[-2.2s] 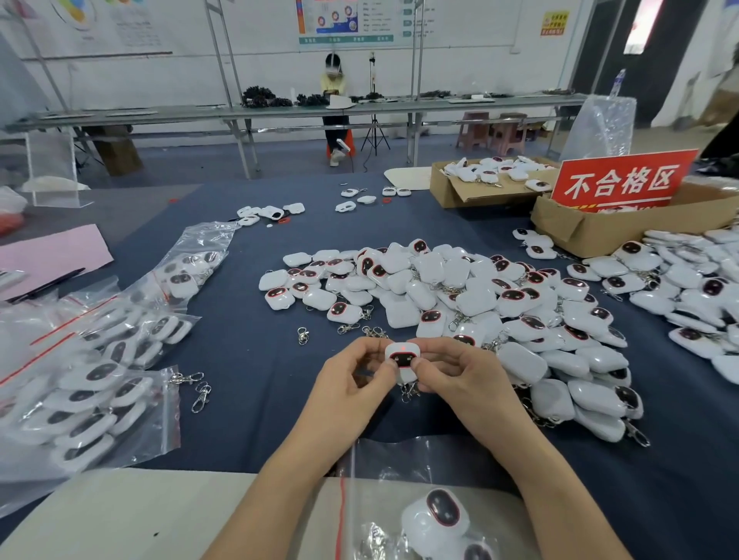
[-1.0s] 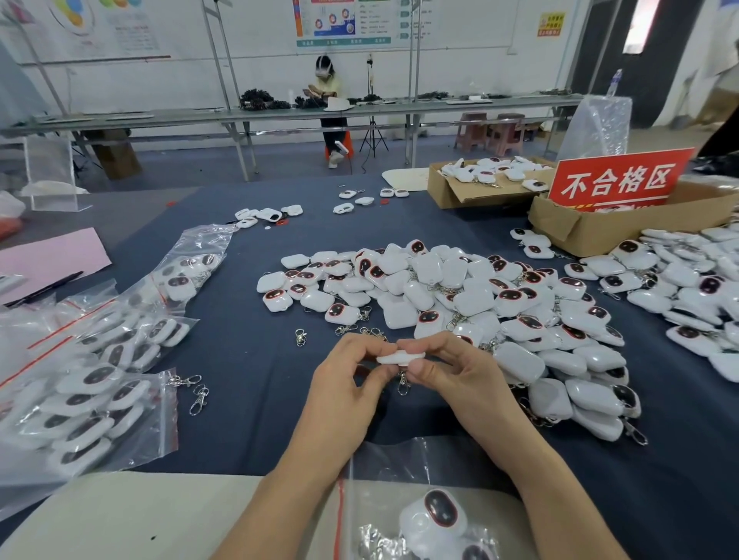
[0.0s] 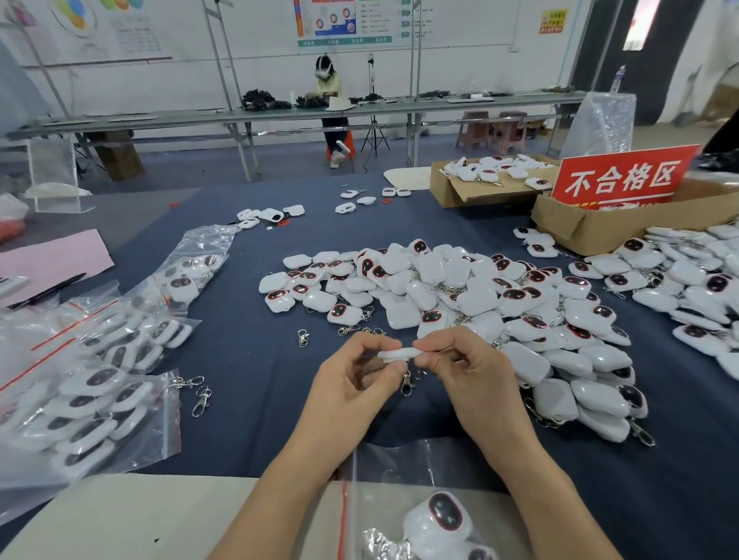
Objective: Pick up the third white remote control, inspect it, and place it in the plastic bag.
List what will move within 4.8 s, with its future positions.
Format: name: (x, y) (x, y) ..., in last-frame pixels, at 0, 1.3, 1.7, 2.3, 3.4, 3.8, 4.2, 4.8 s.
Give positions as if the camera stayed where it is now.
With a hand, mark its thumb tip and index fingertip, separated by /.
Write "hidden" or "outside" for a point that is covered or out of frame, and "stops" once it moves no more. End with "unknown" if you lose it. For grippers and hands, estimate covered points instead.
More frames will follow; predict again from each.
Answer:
white remote control with keychain: (400, 354) (397, 355) (394, 360) (394, 349) (398, 370) (399, 366) (406, 354) (312, 411)
left hand: (401, 365)/(404, 349) (388, 363)/(392, 339) (390, 364)/(395, 352) (383, 354)/(398, 328) (373, 348)/(401, 353) (374, 347)/(403, 354) (394, 349)/(409, 360) (309, 409)/(330, 396)
right hand: (413, 356)/(415, 344) (404, 360)/(408, 336) (399, 368)/(400, 352) (395, 366)/(396, 336) (416, 347)/(392, 349) (419, 353)/(397, 345) (413, 349)/(391, 354) (390, 403)/(336, 416)

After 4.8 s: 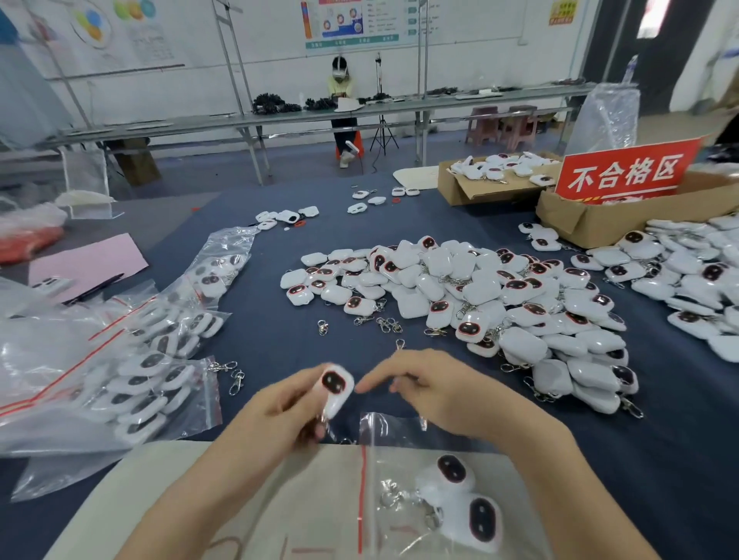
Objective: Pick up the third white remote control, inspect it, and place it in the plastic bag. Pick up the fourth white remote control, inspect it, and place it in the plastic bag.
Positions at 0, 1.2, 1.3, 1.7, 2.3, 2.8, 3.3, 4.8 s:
white remote control with keychain: (334, 389) hidden hidden (431, 439) stops
white remote control with keychain: (471, 327) (471, 327) (471, 327) (467, 326) (461, 324) (436, 323) (394, 331) (389, 346)
clear zip bag with red stripe holding remotes: (441, 490) (447, 470) (438, 466) (424, 469) stops
left hand: (332, 384)/(350, 373) (345, 474)/(392, 475) (329, 471)/(375, 478) (308, 386)/(336, 371) (344, 346)/(360, 333) (361, 343)/(377, 333) (386, 337)/(391, 328) (392, 356)/(396, 329)
right hand: (403, 380)/(356, 390) (373, 395)/(351, 424) (371, 398)/(346, 423) (449, 339)/(436, 316) (464, 332)/(468, 304) (432, 325)/(454, 315) (394, 337)/(405, 327) (398, 341)/(395, 337)

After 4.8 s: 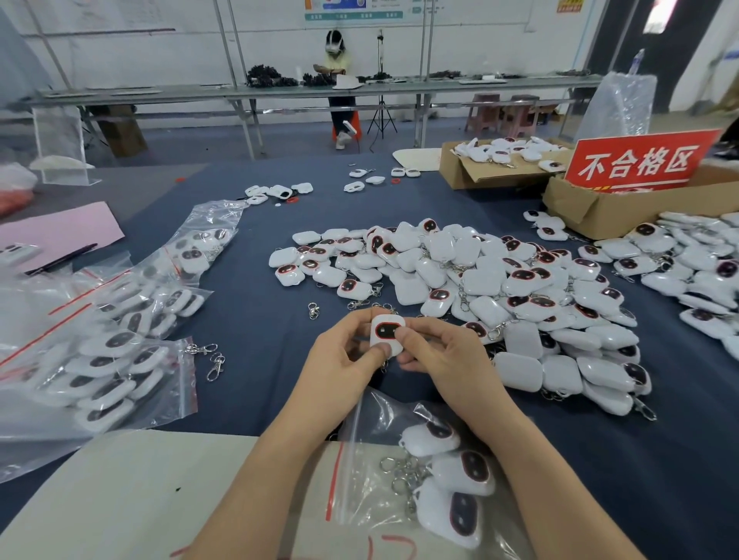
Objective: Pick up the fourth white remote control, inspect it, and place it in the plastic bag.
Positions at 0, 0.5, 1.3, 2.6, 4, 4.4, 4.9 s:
white remote control with keychain: (387, 334) (388, 333) (395, 332) (385, 334) (389, 338) (395, 315) (397, 322)
left hand: (389, 345)/(396, 315) (391, 341)/(391, 316) (392, 339)/(397, 324) (368, 322)/(381, 314) (388, 335)/(389, 328) (389, 327)/(396, 308) (385, 325)/(395, 303)
right hand: (397, 329)/(393, 325) (399, 328)/(391, 321) (406, 327)/(401, 324) (395, 337)/(387, 314) (393, 335)/(395, 323) (413, 318)/(412, 301) (400, 327)/(395, 313)

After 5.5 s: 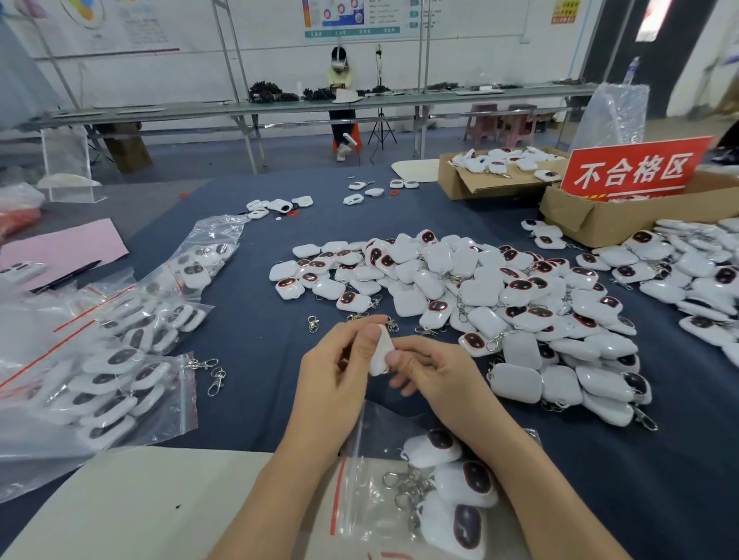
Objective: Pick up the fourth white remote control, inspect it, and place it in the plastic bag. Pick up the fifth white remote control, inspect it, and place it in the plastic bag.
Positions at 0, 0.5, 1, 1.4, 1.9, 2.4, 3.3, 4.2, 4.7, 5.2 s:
white remote control with keychain: (380, 350) (389, 337) (340, 322) (285, 382) (283, 373) (331, 413) (394, 464) (389, 511) (394, 494) (390, 462)
clear zip bag with red stripe holding remotes: (424, 483) (424, 483) (424, 483) (436, 490) (439, 508) (444, 506) (427, 502) (431, 508) (439, 499) (448, 513)
left hand: (370, 327)/(389, 319) (364, 341)/(386, 323) (321, 318)/(315, 294) (260, 361)/(289, 348) (298, 349)/(311, 360) (333, 438)/(360, 431) (354, 425)/(347, 448) (384, 500)/(386, 489) (372, 504)/(380, 478) (372, 474)/(368, 466)
right hand: (386, 352)/(378, 347) (395, 358)/(398, 336) (397, 338)/(383, 332) (384, 398)/(344, 400) (379, 399)/(360, 419) (377, 400)/(368, 405) (361, 397)/(351, 401) (383, 374)/(370, 375) (387, 412)/(382, 426) (376, 415)/(404, 471)

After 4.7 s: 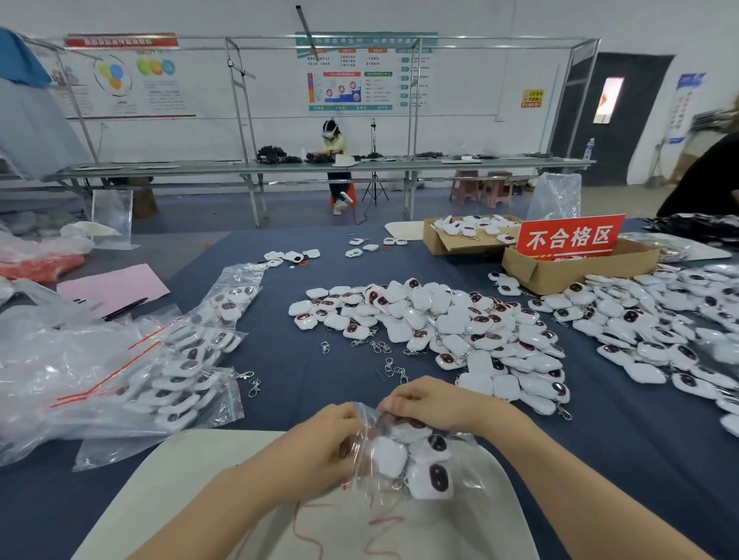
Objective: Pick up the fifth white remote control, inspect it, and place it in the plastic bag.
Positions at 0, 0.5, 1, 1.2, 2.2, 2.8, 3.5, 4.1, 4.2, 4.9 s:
white remote control with keychain: (388, 456) (386, 424) hidden hidden hidden hidden hidden hidden hidden hidden
white remote control with keychain: (418, 341) (418, 341) (418, 341) (418, 341) (425, 335) (404, 356) (402, 357) stops
left hand: (373, 458)/(378, 445) (374, 431)/(372, 427) (397, 442)/(388, 452) (394, 422)/(389, 434) (424, 336)/(417, 350) (401, 352)/(408, 349) (398, 353)/(406, 353) (401, 361)/(406, 344) (402, 363)/(405, 346) (383, 348)/(405, 351)
right hand: (384, 401)/(380, 414) (377, 396)/(395, 428) (381, 397)/(376, 406) (376, 393)/(367, 403) (433, 354)/(431, 345) (406, 353)/(402, 344) (407, 354)/(403, 355) (407, 353)/(401, 351) (406, 354)/(401, 353) (398, 356)/(401, 343)

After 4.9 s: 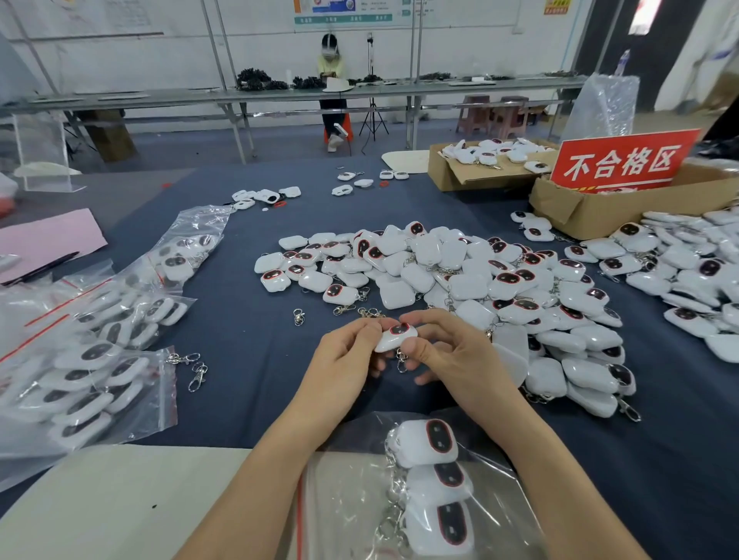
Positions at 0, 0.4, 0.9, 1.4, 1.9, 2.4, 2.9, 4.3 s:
white remote control with keychain: (395, 336) (398, 330) (394, 332) (398, 325) (396, 331) (396, 334) (387, 332) (219, 476)
clear zip bag with red stripe holding remotes: (410, 492) (410, 492) (410, 492) (410, 492) (410, 492) (410, 492) (410, 492) (392, 514)
left hand: (373, 322)/(404, 327) (392, 329)/(399, 310) (393, 327)/(405, 321) (393, 335)/(404, 313) (388, 329)/(403, 311) (393, 334)/(403, 312) (368, 320)/(394, 313) (223, 429)/(244, 423)
right hand: (393, 338)/(398, 319) (411, 326)/(408, 307) (407, 334)/(403, 313) (408, 330)/(405, 310) (404, 331)/(402, 317) (402, 331)/(401, 319) (400, 325)/(388, 325) (316, 439)/(294, 467)

